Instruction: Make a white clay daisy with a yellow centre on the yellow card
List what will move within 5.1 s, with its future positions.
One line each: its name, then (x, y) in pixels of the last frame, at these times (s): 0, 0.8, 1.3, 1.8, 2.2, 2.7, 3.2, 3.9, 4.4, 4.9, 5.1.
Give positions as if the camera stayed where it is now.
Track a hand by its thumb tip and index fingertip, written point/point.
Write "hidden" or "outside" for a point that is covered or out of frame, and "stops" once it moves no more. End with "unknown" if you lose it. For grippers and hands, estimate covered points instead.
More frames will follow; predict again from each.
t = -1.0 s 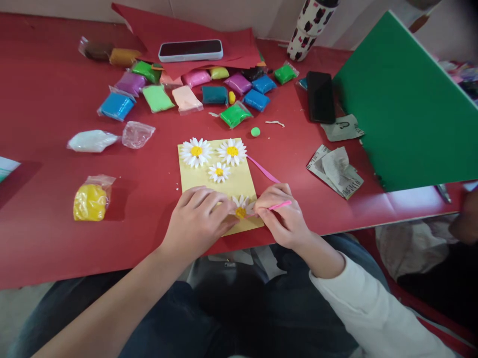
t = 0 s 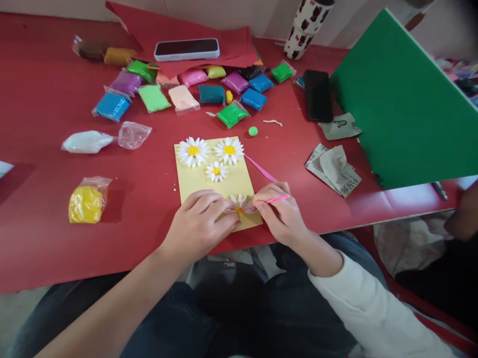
pink clay sculpting tool: (272, 200) (272, 198) (273, 201) (275, 199) (273, 200) (274, 199) (276, 200) (276, 198) (278, 190) (281, 190) (291, 181)
right hand: (259, 200)/(254, 211) (260, 199)/(256, 210) (259, 200)/(254, 211) (263, 198)/(257, 209) (260, 200)/(255, 210) (262, 198)/(257, 208) (262, 198)/(256, 209) (261, 197)/(255, 211) (267, 189)/(259, 203) (273, 188)/(268, 202) (284, 178)/(278, 191)

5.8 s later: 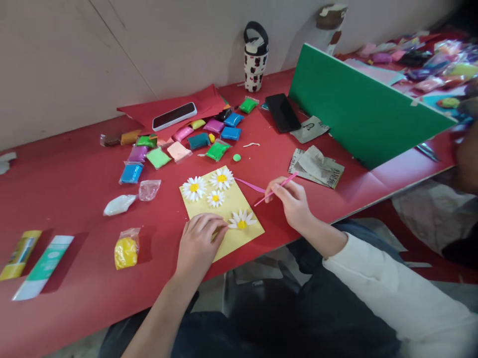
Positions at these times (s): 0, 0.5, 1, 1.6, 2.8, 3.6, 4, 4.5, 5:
pink clay sculpting tool: (276, 189) (273, 190) (261, 222) (254, 203) (254, 205) (264, 186) (255, 201) (255, 194) (252, 199)
white clay daisy with yellow centre: (241, 223) (241, 223) (241, 223) (241, 223) (238, 229) (239, 202) (231, 226) stops
left hand: (225, 226)/(225, 226) (222, 229)/(221, 225) (229, 229)/(225, 226) (216, 221)/(219, 216) (219, 225)/(222, 218) (219, 220)/(219, 210) (208, 221)/(212, 209) (225, 228)/(230, 223) (231, 233)/(236, 223)
right hand: (272, 185)/(269, 195) (272, 188)/(268, 198) (255, 219)/(252, 228) (254, 207)/(245, 213) (248, 220)/(245, 219) (251, 193)/(254, 189) (247, 213)/(245, 210) (250, 195)/(245, 207) (246, 199)/(243, 211)

